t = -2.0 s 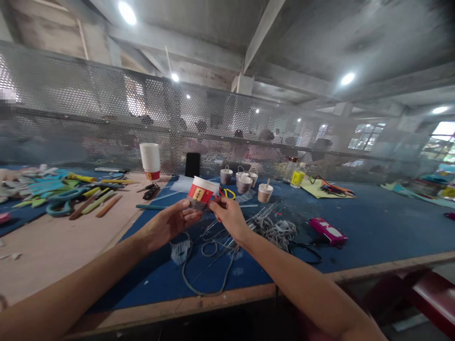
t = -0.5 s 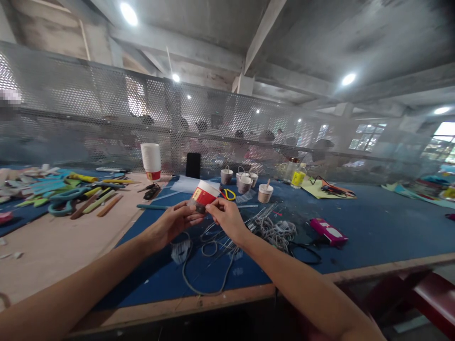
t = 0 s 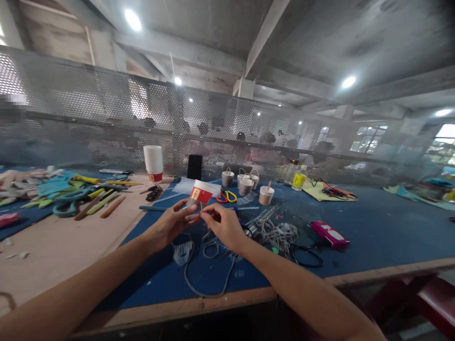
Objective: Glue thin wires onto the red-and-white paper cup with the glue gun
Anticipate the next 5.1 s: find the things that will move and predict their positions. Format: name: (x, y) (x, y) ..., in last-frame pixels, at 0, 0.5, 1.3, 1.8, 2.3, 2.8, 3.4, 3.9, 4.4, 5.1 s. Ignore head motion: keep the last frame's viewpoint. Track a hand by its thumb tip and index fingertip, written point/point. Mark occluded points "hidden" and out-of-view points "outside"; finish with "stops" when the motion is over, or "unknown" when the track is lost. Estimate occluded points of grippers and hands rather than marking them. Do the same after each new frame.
red-and-white paper cup: (201, 195) (201, 194) (196, 192) (193, 190) (195, 190) stops
blue hot glue gun: (229, 209) (229, 209) (228, 213) (241, 182) (231, 193) (222, 206) stops
left hand: (198, 209)/(196, 201) (196, 208)/(195, 203) (193, 206)/(190, 200) (189, 202)/(187, 199) (189, 203)/(193, 198) (192, 207)/(194, 200) stops
right hand: (202, 214)/(201, 215) (197, 226)/(197, 227) (230, 216)/(241, 220) (240, 191)/(240, 191) (224, 204)/(222, 206) (217, 217)/(220, 213) (217, 217)/(222, 216) stops

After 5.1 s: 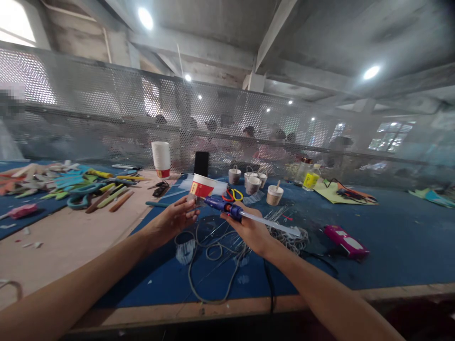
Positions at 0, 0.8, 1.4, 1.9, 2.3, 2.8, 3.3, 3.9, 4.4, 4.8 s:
blue hot glue gun: (226, 207) (226, 206) (226, 205) (227, 205) (227, 205) (227, 205) (227, 205) (234, 198) (242, 196) (238, 205)
left hand: (197, 205)/(195, 198) (196, 204)/(195, 198) (194, 204)/(196, 199) (193, 203)/(196, 198) (193, 203)/(196, 198) (194, 203)/(195, 198) (193, 202)/(198, 197) (192, 199)/(197, 193) (189, 198)/(195, 192) (193, 200)/(195, 196)
right hand: (223, 216)/(229, 216) (225, 215)/(228, 214) (225, 214)/(231, 215) (225, 215)/(231, 214) (226, 214)/(232, 214) (225, 214)/(231, 214) (226, 214)/(231, 213) (226, 208)/(229, 214) (238, 199)/(238, 203) (237, 208)/(249, 218)

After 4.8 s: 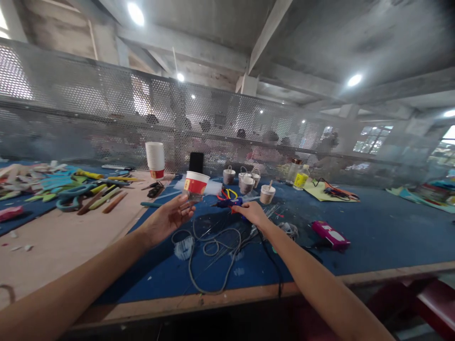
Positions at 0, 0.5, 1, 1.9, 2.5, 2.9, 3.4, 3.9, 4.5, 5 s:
red-and-white paper cup: (196, 186) (208, 190) (213, 190) (212, 191) (212, 191) (212, 191) (214, 192) (215, 194) stops
blue hot glue gun: (233, 204) (224, 208) hidden hidden hidden hidden hidden hidden hidden hidden
left hand: (190, 199)/(192, 195) (204, 203)/(203, 197) (212, 203)/(208, 196) (208, 204)/(209, 197) (208, 205)/(210, 197) (208, 205)/(211, 197) (208, 205)/(211, 199) (209, 206)/(212, 200) (209, 205)/(214, 200) (213, 209)/(214, 204)
right hand: (232, 206)/(244, 216) (224, 207)/(227, 202) (210, 214)/(214, 208) (223, 202)/(224, 204) (223, 201)/(225, 204) (223, 202)/(225, 204) stops

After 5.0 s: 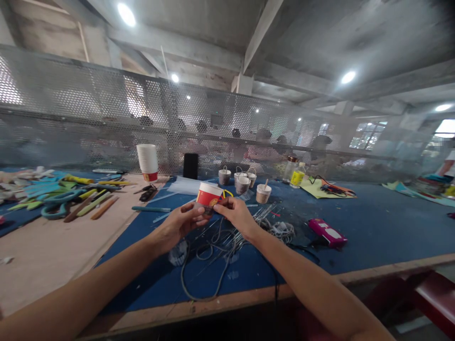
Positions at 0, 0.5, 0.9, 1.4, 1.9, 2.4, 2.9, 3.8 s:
red-and-white paper cup: (208, 198) (208, 197) (203, 194) (200, 192) (205, 195) (207, 197) (206, 195) (199, 188)
left hand: (206, 211)/(207, 206) (204, 209)/(207, 206) (202, 207)/(203, 202) (199, 205)/(202, 199) (202, 209)/(203, 203) (203, 210)/(206, 204) (201, 208)/(206, 203) (191, 198)/(201, 194)
right hand: (214, 206)/(218, 208) (213, 206)/(218, 209) (210, 211)/(209, 212) (207, 217)/(206, 217) (212, 207)/(216, 207) (215, 206)/(218, 207) (216, 205)/(216, 204) (231, 213)/(239, 218)

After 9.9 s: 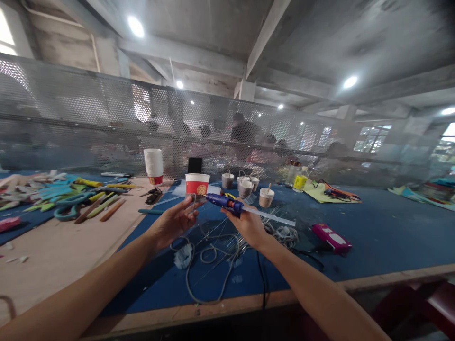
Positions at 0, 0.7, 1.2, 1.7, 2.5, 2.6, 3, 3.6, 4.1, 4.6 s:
red-and-white paper cup: (197, 189) (196, 187) (195, 186) (199, 189) (200, 190) (201, 190) (201, 190) (203, 191) (204, 192) (206, 194)
left hand: (194, 200)/(198, 197) (191, 198)/(196, 196) (190, 198)/(193, 196) (195, 201)/(199, 198) (198, 202)/(200, 199) (199, 202)/(200, 199) (199, 202)/(201, 199) (197, 203)/(201, 200) (198, 204)/(205, 201) (199, 204)/(206, 203)
right hand: (224, 211)/(228, 208) (224, 208)/(227, 208) (233, 201)/(233, 209) (233, 212)/(242, 218) (209, 207)/(211, 212) (212, 207)/(213, 211) (217, 202)/(218, 205) stops

